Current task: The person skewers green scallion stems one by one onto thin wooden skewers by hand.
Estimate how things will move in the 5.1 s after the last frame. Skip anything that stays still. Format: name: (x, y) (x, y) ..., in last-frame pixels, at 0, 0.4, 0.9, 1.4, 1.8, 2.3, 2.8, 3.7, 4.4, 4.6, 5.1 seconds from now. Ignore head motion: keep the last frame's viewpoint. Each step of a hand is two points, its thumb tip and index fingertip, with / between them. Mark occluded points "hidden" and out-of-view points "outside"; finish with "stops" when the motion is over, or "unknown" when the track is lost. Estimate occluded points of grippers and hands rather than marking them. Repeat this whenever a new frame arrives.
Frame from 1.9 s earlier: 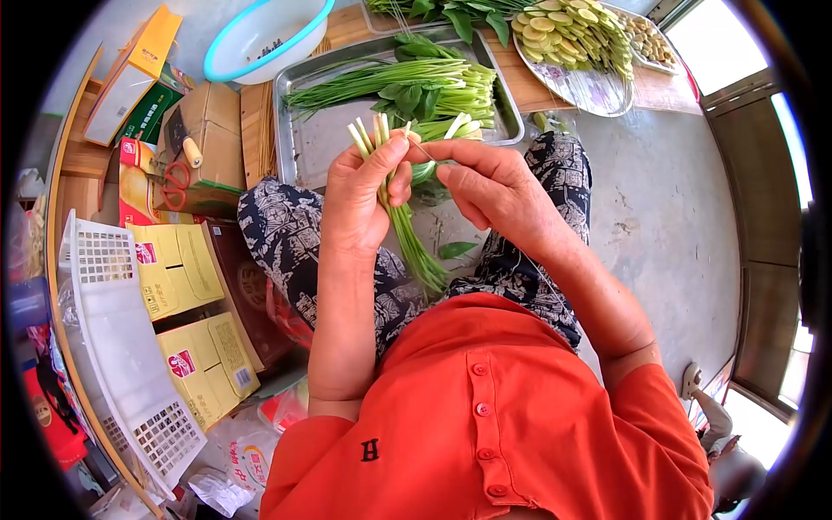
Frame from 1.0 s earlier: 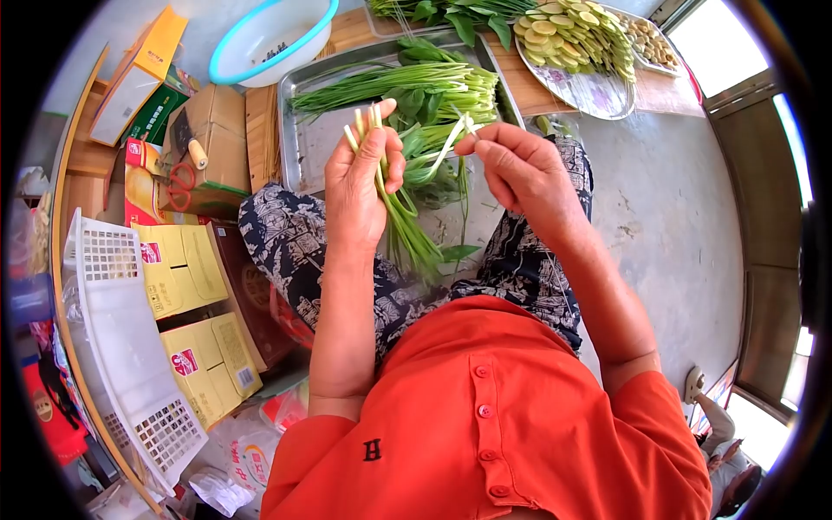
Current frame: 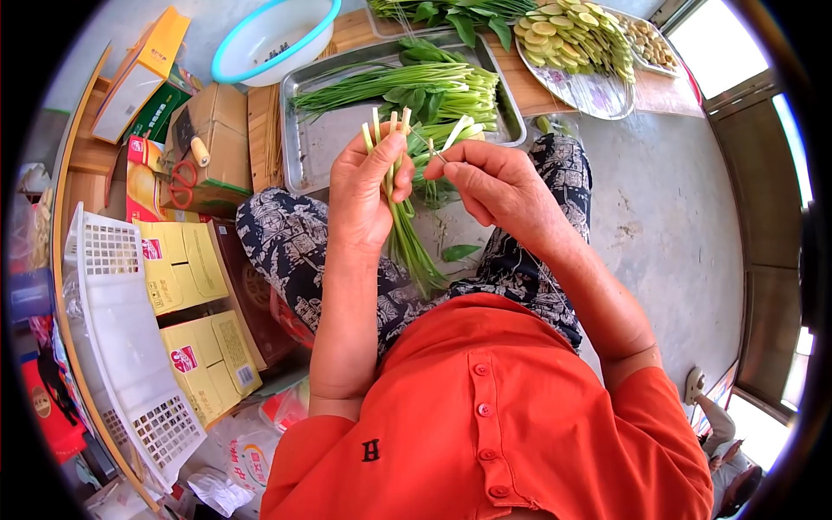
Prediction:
thin skewer with threaded scallions: (443, 161) (441, 162) (441, 164) (438, 157) (459, 147) (437, 155) (437, 158) (436, 163) (440, 149) (463, 138) (453, 125)
bunch of green scallion stems: (394, 201) (391, 201) (384, 206) (394, 211) (379, 196) (387, 199) (393, 202) (385, 206) (400, 208) (375, 211) (386, 208)
left hand: (397, 134)/(404, 130) (398, 139)/(402, 134) (400, 143)/(397, 132) (418, 152)/(421, 146) (363, 135)/(371, 127) (383, 130)/(393, 124) (391, 133)/(402, 129) (394, 140)/(402, 136) (397, 136)/(414, 138) (376, 134)/(380, 126) (433, 159)/(434, 178)
right hand: (450, 168)/(437, 181) (449, 169)/(434, 182) (450, 171)/(437, 183) (447, 162)/(434, 179) (467, 150)/(447, 163) (445, 163)/(433, 177) (443, 165)/(431, 180) (444, 170)/(432, 185) (447, 152)/(431, 169) (472, 142)/(454, 157) (453, 138)/(443, 144)

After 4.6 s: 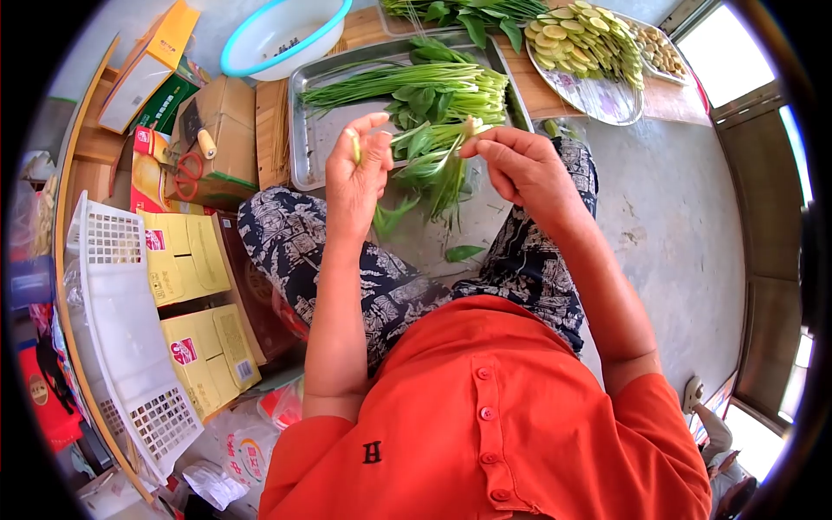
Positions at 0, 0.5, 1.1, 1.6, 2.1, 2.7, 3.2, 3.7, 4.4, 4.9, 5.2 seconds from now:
thin skewer with threaded scallions: (473, 138) (463, 124) (469, 117) (457, 159) (451, 159) (450, 160) (447, 155) (472, 138) (453, 154) stops
bunch of green scallion stems: (382, 208) (393, 206) (413, 211) (405, 204) (404, 205) (402, 206) (401, 214) (394, 199) (399, 186) stops
left hand: (385, 131)/(389, 123) (442, 158)/(442, 177) (445, 150)/(453, 148) (412, 127)/(430, 123) (415, 132)/(430, 127) (414, 136)/(428, 131) (423, 143)/(436, 137) (387, 134)/(406, 123) (404, 128)/(414, 122) stops
right hand: (482, 142)/(464, 156) (463, 137)/(452, 144) (469, 128)/(462, 142) (467, 168)/(452, 181) (460, 167)/(446, 177) (457, 167)/(442, 180) (456, 163)/(444, 179) (482, 145)/(464, 158) (463, 160)/(448, 180) stops

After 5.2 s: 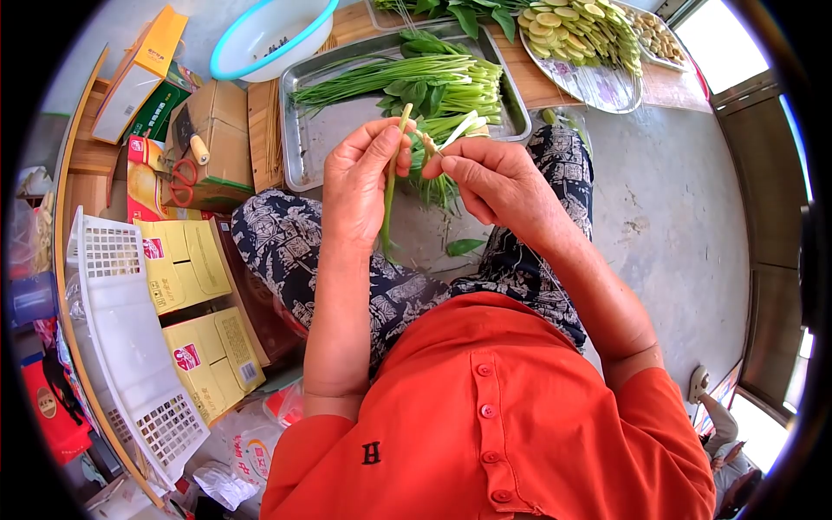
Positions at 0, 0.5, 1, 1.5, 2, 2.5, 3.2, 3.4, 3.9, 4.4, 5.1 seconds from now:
thin skewer with threaded scallions: (438, 153) (436, 159) (437, 156) (450, 161) (512, 174) (527, 165) (527, 166) (522, 167) (532, 98) (483, 98) (474, 132)
bunch of green scallion stems: (390, 186) (380, 190) (399, 175) (408, 206) hidden hidden hidden hidden hidden hidden hidden
small bunch of green scallion stems: hidden hidden hidden hidden hidden (409, 71) (380, 51) (360, 7) (445, 159) (420, 183) (395, 187)
left hand: (391, 128)/(404, 123) (392, 136)/(403, 130) (409, 142)/(423, 134) (438, 162)/(448, 162) (424, 107)/(430, 106) (443, 70)/(443, 54) (414, 29)/(417, 15) outside (472, 106)/(477, 109) (435, 120)/(445, 122) (400, 121)/(403, 113)
right hand: (448, 161)/(436, 181) (446, 164)/(433, 186) (449, 156)/(431, 179) (462, 168)/(449, 188) (517, 177)/(505, 188) (534, 170)/(522, 177) (532, 175)/(520, 181) (530, 175)/(517, 182) (522, 105)/(510, 106) (471, 106)/(470, 112) (489, 143)/(467, 156)

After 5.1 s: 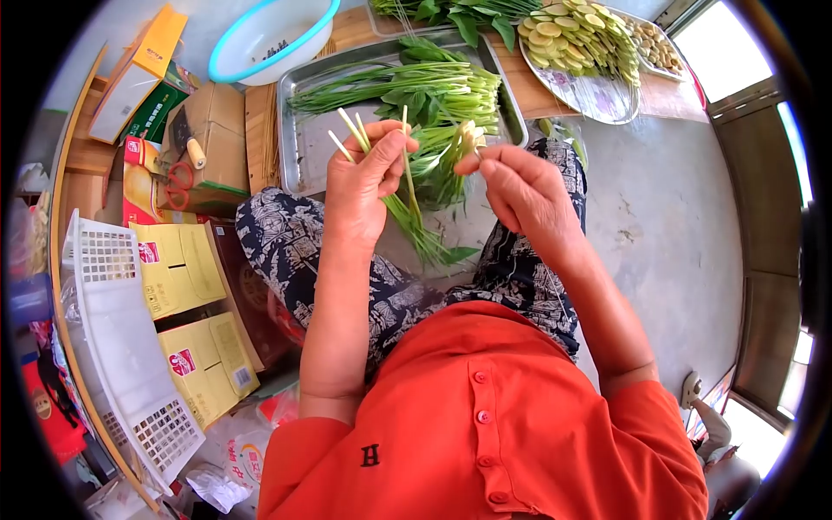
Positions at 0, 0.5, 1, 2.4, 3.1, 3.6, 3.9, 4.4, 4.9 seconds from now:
thin skewer with threaded scallions: (474, 149) (468, 168) (462, 187) (460, 166) (477, 127) (484, 130) (479, 187) (475, 188) (470, 189)
small bunch of green scallion stems: (394, 201) (394, 198) (394, 203) (395, 207) (407, 212) (413, 208) (400, 205) stops
left hand: (400, 135)/(403, 127) (386, 130)/(397, 123) (387, 132)/(398, 125) (424, 151)/(430, 153) (423, 146)/(445, 153) (426, 147)/(428, 137) (393, 131)/(405, 129) stops

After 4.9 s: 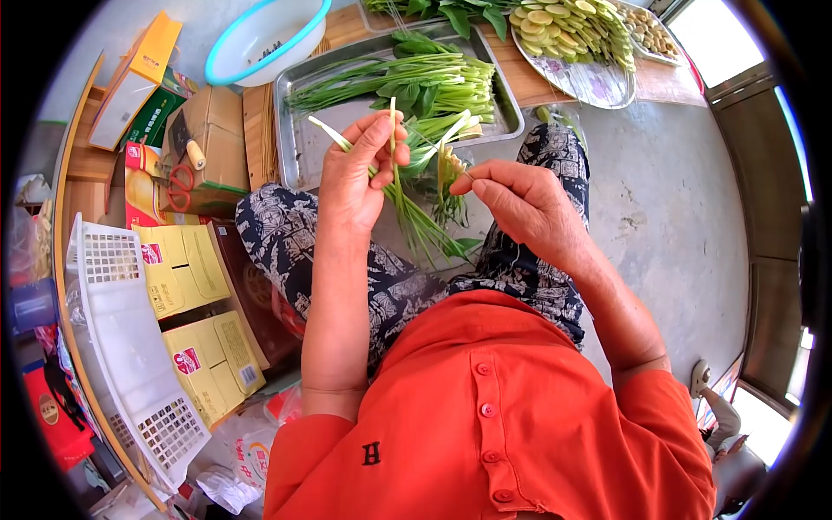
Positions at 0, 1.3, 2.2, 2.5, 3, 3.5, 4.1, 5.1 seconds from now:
thin skewer with threaded scallions: (462, 170) (452, 129) (456, 173) (452, 173) (450, 175) (454, 160) (443, 172) (441, 172)
small bunch of green scallion stems: (393, 190) (419, 168) (381, 193) (381, 191) (377, 195) (360, 176) (373, 186) (359, 186)
left hand: (382, 119)/(395, 118) (453, 156)/(446, 159) (372, 124)/(384, 123) (372, 124)/(384, 123) (373, 129)/(385, 128) (367, 128)/(375, 118) (371, 123)/(392, 114) (370, 128)/(389, 118)
right hand: (479, 186)/(466, 194) (441, 147)/(442, 148) (476, 189)/(455, 198) (472, 190)/(452, 198) (469, 188)/(448, 195) (471, 175)/(450, 186) (460, 184)/(440, 193) (461, 188)/(445, 201)

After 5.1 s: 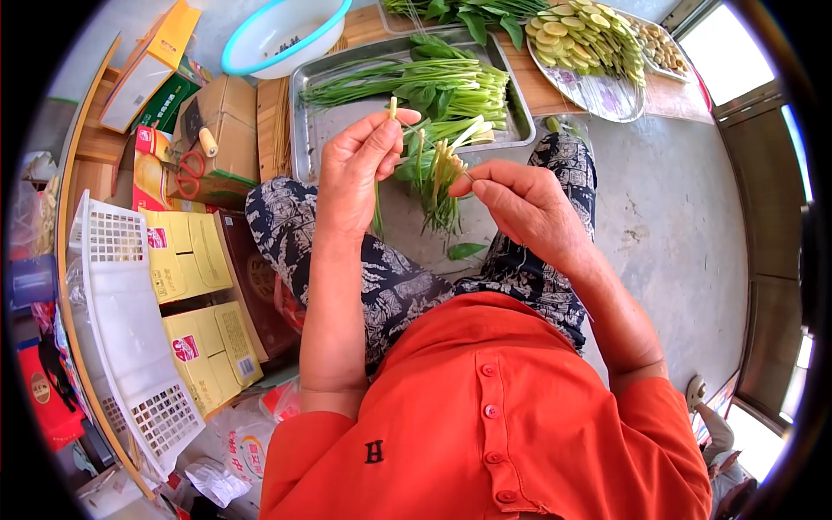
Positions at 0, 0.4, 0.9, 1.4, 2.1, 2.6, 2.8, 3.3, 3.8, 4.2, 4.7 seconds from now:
thin skewer with threaded scallions: (460, 170) (460, 172) (451, 168) (454, 152) (483, 158) (516, 181) (527, 178) (531, 174) (526, 178) stops
small bunch of green scallion stems: (378, 179) (373, 184) (366, 187) (411, 153) (453, 192) hidden hidden hidden hidden hidden hidden
left hand: (393, 123)/(411, 116) (392, 128)/(411, 123) (387, 134)/(406, 129) (420, 136)/(438, 125) (466, 156)/(473, 150) (434, 88)/(437, 88) (449, 68)/(448, 64) (450, 81)/(450, 76) stops
right hand: (479, 186)/(462, 198) (477, 186)/(458, 198) (468, 181)/(447, 194) (476, 158)/(454, 184) (500, 165)/(485, 189) (525, 181)/(513, 197) (536, 181)/(524, 193) (541, 181)/(528, 192) (535, 187)/(522, 197) (533, 187)/(519, 198) (528, 188)/(516, 198)

